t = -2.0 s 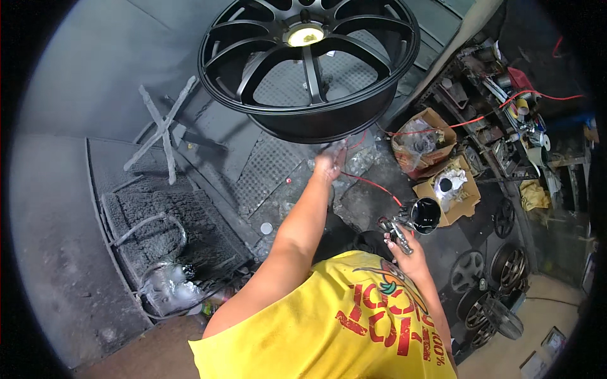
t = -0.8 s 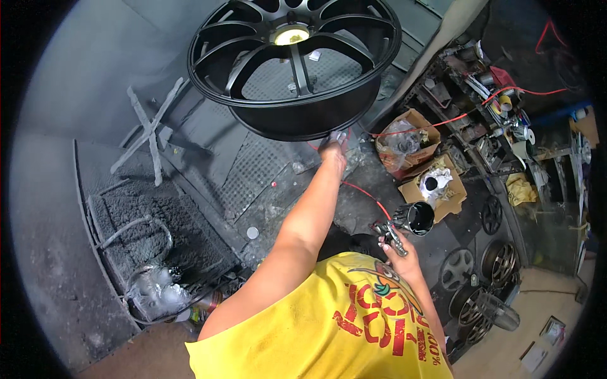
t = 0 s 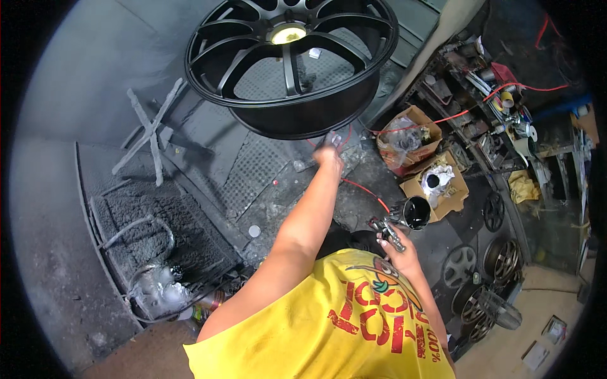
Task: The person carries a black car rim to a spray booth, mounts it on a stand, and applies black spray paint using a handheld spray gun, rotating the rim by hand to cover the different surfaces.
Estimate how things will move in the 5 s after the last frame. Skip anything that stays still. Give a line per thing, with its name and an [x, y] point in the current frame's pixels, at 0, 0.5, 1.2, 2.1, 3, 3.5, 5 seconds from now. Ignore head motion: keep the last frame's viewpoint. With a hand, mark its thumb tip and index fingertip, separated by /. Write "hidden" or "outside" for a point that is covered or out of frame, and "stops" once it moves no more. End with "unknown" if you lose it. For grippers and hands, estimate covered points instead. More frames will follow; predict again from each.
metal spray gun with paint cup: [394, 228] [393, 227] [394, 227] [405, 244] [391, 217] [339, 212] [269, 236]
left hand: [331, 132]/[331, 132] [320, 136]/[320, 136] [296, 160]/[292, 161] [422, 192]/[419, 186] [325, 229]/[323, 226] [328, 204]/[316, 180] [274, 248]/[277, 245]
right hand: [383, 243]/[386, 226] [382, 241]/[384, 224] [384, 241]/[387, 224] [392, 255]/[399, 241] [381, 233]/[387, 216] [342, 229]/[335, 207] [279, 251]/[274, 242]

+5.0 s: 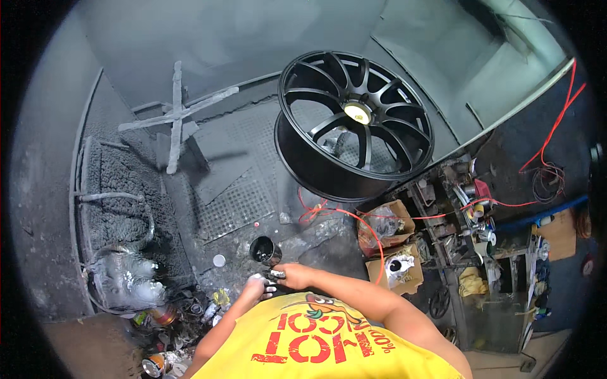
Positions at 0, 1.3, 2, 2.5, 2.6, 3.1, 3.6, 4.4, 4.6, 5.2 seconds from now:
metal spray gun with paint cup: [268, 267] [300, 243] [369, 258] [356, 227] [350, 222] [332, 213] [332, 212] [354, 213] [349, 214] [365, 222]
left hand: [266, 279]/[270, 278] [300, 262]/[283, 232] [386, 263]/[375, 223] [366, 230]/[360, 203] [358, 222]/[354, 197] [339, 208]/[334, 187] [321, 227]/[323, 221] [339, 231]/[341, 228] [335, 231]/[336, 228] [334, 288]/[338, 284]
right hand: [278, 283]/[275, 274] [299, 262]/[297, 250] [360, 272]/[356, 268] [350, 241]/[348, 235] [343, 235]/[344, 227] [325, 226]/[330, 215] [336, 227]/[335, 215] [361, 232]/[355, 215] [357, 233]/[352, 217] [368, 237]/[360, 222]

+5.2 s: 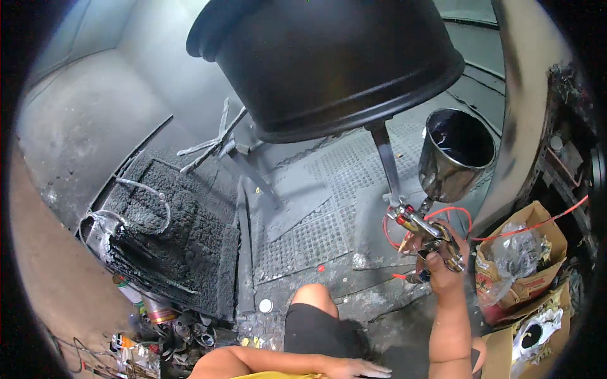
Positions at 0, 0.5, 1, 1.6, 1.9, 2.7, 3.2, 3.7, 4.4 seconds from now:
black car wheel rim: [327, 57] [327, 57] [327, 57] [333, 42] [333, 42] [328, 38] [313, 33] [309, 31] [320, 31]
metal spray gun with paint cup: [427, 216] [487, 209] [523, 209] [526, 231] [560, 191] [534, 192] [513, 207] [522, 196] [525, 193]
left hand: outside [318, 325]/[330, 321] [305, 190]/[300, 166] [319, 184]/[316, 171] [318, 184]/[317, 172] [297, 174]/[294, 169] [269, 158]/[268, 159] [262, 146]/[260, 149] [260, 129]/[252, 99]
right hand: [433, 259]/[421, 224] [485, 246]/[482, 211] [525, 248]/[522, 211] [541, 285]/[528, 227] [560, 232]/[557, 191] [529, 221]/[528, 191] [518, 242]/[511, 203] [520, 222]/[520, 195] [518, 215]/[522, 189]

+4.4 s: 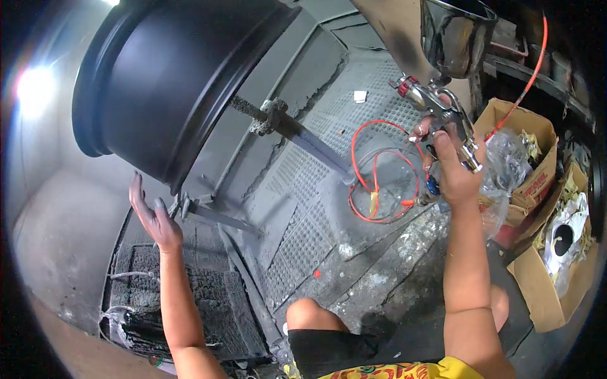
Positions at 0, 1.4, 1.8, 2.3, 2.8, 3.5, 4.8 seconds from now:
metal spray gun with paint cup: [438, 97] [421, 107] [433, 100] [435, 101] [420, 119] [439, 98] [414, 121]
left hand: [155, 196]/[140, 176] [112, 185]/[119, 167] [124, 157]/[116, 130] [117, 167]/[116, 148] [112, 174]/[115, 157] [118, 173]/[117, 152] [125, 181]/[121, 157]
right hand: [440, 130]/[436, 96] [433, 148]/[419, 108] [441, 130]/[439, 98] [447, 135]/[435, 101] [437, 151]/[427, 110] [438, 131]/[436, 98] [435, 162]/[412, 120]

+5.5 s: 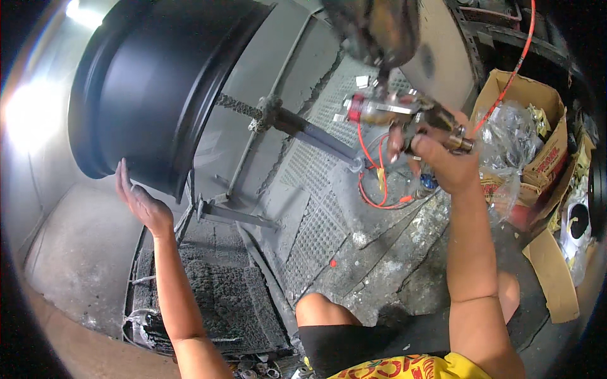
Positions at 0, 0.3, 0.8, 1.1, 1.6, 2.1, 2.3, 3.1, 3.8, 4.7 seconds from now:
black car wheel rim: [161, 92] [160, 92] [166, 93] [173, 93] [177, 89] [160, 95] [165, 93] [144, 130] [148, 145] [164, 156]
metal spray gun with paint cup: [391, 102] [389, 106] [435, 64] [448, 47] [453, 47] [391, 103] [429, 52] [354, 138] [296, 186] [285, 188]
left hand: [132, 186]/[125, 159] [134, 195]/[127, 173] [139, 198]/[139, 180] [140, 200]/[142, 184] [143, 194]/[146, 181] [125, 197]/[123, 173] [128, 195]/[128, 175] [119, 197]/[129, 179] [113, 197]/[119, 173] [116, 191]/[107, 158]
right hand: [414, 136]/[396, 92] [409, 145]/[391, 100] [435, 99]/[434, 65] [466, 100]/[455, 50] [479, 117]/[454, 51] [445, 163]/[406, 93] [451, 99]/[441, 56] [366, 164]/[363, 143] [301, 205]/[295, 188] [290, 207]/[286, 187]

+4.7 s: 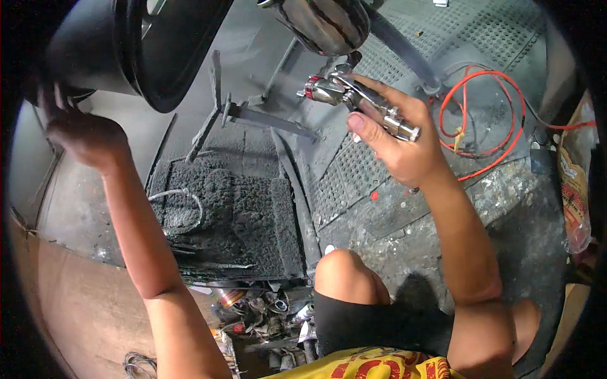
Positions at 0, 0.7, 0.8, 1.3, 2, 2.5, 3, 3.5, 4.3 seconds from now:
black car wheel rim: [133, 43] [132, 37] [134, 35] [127, 35] [126, 38] [131, 46] [127, 49] [125, 48] [122, 53]
metal spray gun with paint cup: [345, 85] [342, 98] [346, 93] [333, 109] [340, 98] [331, 94] [328, 113] [340, 100] [345, 112]
right hand: [350, 122]/[346, 84] [347, 133]/[339, 99] [352, 129]/[345, 95] [349, 151]/[334, 108] [340, 137]/[336, 91] [337, 134]/[332, 93] [341, 157]/[329, 112] [344, 140]/[340, 89] [352, 153]/[345, 106]

